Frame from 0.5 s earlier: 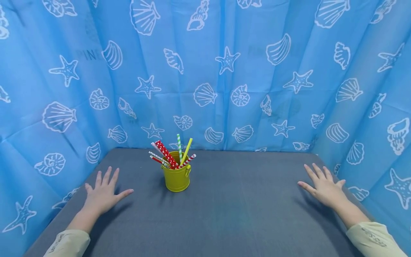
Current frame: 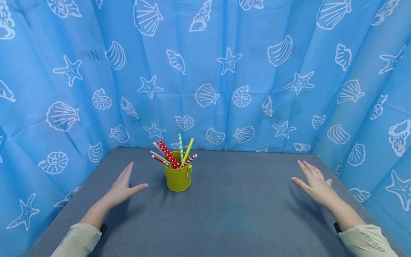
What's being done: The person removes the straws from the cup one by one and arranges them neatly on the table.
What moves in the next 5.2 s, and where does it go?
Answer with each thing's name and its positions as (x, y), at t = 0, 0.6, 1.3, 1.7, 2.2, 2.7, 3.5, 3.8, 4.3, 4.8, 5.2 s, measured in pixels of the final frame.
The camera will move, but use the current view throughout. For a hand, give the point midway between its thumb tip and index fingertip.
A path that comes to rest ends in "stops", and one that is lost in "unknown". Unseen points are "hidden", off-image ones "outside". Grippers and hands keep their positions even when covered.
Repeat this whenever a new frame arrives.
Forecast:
red and white striped straw: (189, 162) (189, 162) (189, 162) (189, 162) (189, 162) (189, 161) (193, 157) (202, 151) (218, 151) (221, 155) (220, 160)
left hand: (144, 174) (171, 167) (187, 163) (187, 163) (184, 161) stops
right hand: (299, 169) (275, 160) (231, 158) (207, 158) (196, 158) (191, 162) (204, 150) (214, 141) (227, 131) (223, 140) (222, 147)

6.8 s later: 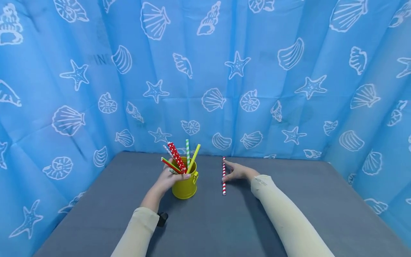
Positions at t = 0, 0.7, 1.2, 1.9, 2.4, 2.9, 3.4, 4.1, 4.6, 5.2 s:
yellow straw: (193, 159) (193, 159) (193, 159) (193, 159) (193, 159) (193, 159) (193, 159) (196, 164) (200, 159) (217, 151)
right hand: (226, 170) (227, 175) (227, 174) (229, 173) (227, 159) (209, 154) (199, 154) (198, 159) (207, 148) (226, 133)

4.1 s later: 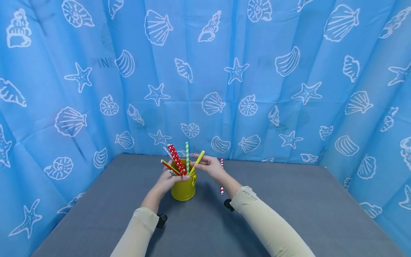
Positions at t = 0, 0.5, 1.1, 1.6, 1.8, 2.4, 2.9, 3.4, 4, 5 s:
yellow straw: (195, 166) (200, 160) (216, 152) (231, 160) (231, 162) (235, 172) (234, 177) stops
right hand: (197, 161) (207, 150) (225, 135) (233, 143) (233, 148) (236, 160) (235, 165) (233, 169) (234, 173) (235, 177)

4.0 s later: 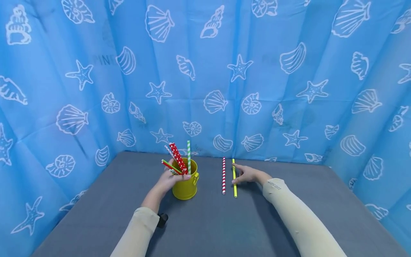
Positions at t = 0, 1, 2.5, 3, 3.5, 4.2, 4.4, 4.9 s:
green and white striped straw: (189, 158) (189, 158) (189, 158) (189, 158) (189, 158) (191, 159) (196, 156) (207, 145)
right hand: (236, 173) (237, 176) (233, 161) (212, 158) (195, 153) (196, 148) (201, 143) (217, 129)

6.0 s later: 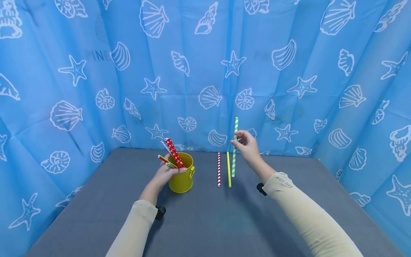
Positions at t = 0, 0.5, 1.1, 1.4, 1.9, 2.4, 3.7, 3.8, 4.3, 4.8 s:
green and white striped straw: (234, 147) (236, 150) (244, 156) (243, 162) (239, 168) (237, 167) (239, 165) (239, 165) (239, 165) (234, 160)
right hand: (237, 137) (238, 143) (246, 151) (245, 156) (241, 163) (239, 164) (240, 171) (240, 171) (239, 170) (234, 158)

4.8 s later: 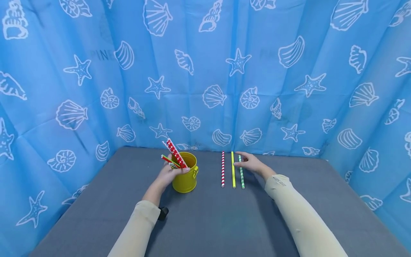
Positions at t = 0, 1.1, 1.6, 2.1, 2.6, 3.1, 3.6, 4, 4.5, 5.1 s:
pale pink straw: (178, 153) (178, 153) (178, 153) (182, 152) (189, 153) (196, 149) (207, 138) (219, 137) (234, 143) (246, 146)
right hand: (238, 159) (188, 147) (179, 147) (181, 149) (190, 150) (201, 137) (217, 121) (227, 119) (240, 124) (248, 132)

